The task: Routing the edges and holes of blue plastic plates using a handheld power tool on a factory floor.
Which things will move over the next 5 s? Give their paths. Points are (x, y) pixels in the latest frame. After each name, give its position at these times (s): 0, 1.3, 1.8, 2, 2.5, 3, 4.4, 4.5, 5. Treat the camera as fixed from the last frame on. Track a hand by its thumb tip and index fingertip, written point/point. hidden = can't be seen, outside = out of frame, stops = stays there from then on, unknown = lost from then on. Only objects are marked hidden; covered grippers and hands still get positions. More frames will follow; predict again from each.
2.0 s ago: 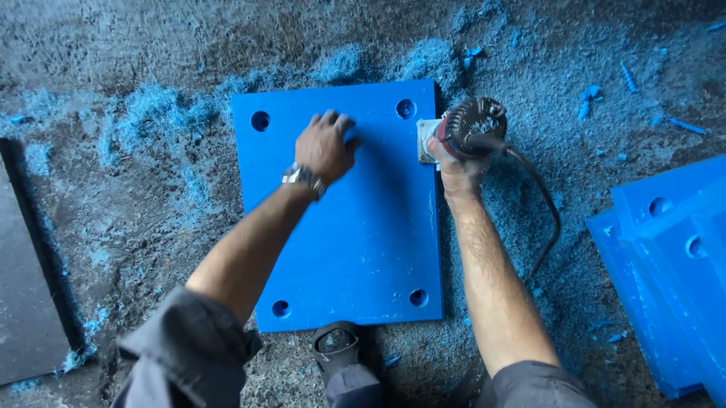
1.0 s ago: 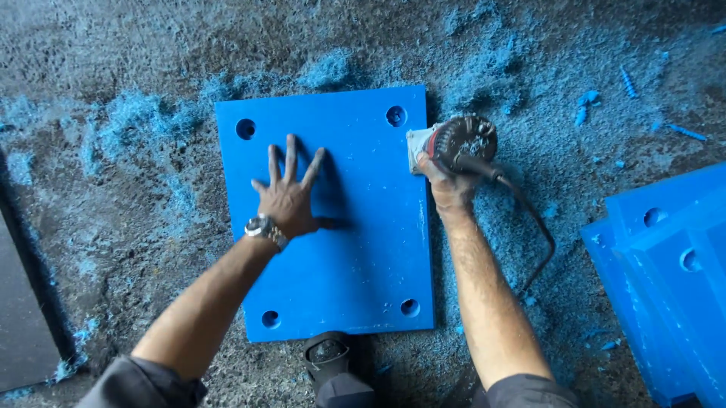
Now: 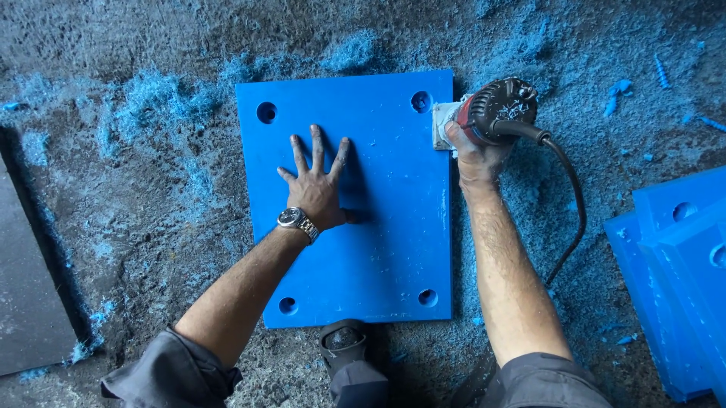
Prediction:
red and black corded trim router: (488, 116) (489, 90) (490, 78) (489, 74) (488, 63) (488, 54) (490, 154) (490, 201) (479, 224)
right hand: (450, 131)/(480, 106) (451, 108)/(480, 84) (450, 97)/(477, 77) (449, 94)/(474, 74) (447, 85)/(476, 65) (449, 77)/(478, 55) (449, 162)/(486, 134) (451, 204)/(488, 178) (447, 230)/(473, 212)

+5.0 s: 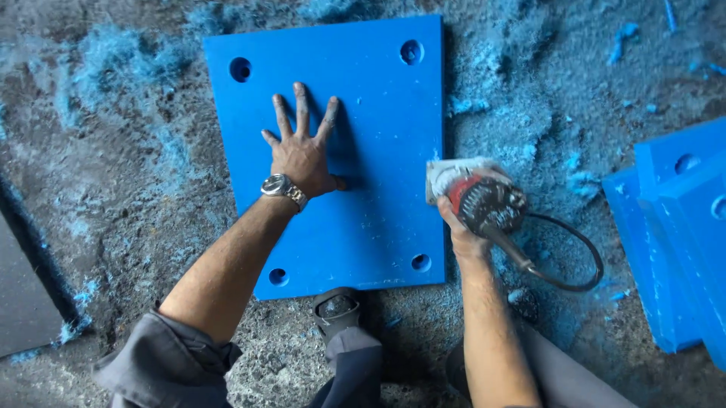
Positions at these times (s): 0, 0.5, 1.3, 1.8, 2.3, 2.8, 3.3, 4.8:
red and black corded trim router: (479, 197) (480, 112) outside (550, 16) (654, 225) (645, 270) (674, 265) (630, 245)
blue plastic plate with four corner holes: (335, 162) (335, 162) (335, 162) (335, 162) (335, 162) (338, 169) (373, 182) (306, 162)
left hand: (346, 194)/(339, 102) (347, 196)/(338, 106) (348, 199)/(342, 110) (346, 207)/(338, 148) (351, 201)/(333, 159) (454, 126)/(431, 63) (494, 179)/(494, 116) (354, 323)/(379, 282)
right hand: (445, 205)/(472, 185) (444, 125)/(471, 97) (446, 20)/(466, 5) (508, 45)/outside (596, 250)/(651, 186) (583, 280)/(619, 243) (616, 276)/(663, 232) (582, 254)/(609, 225)

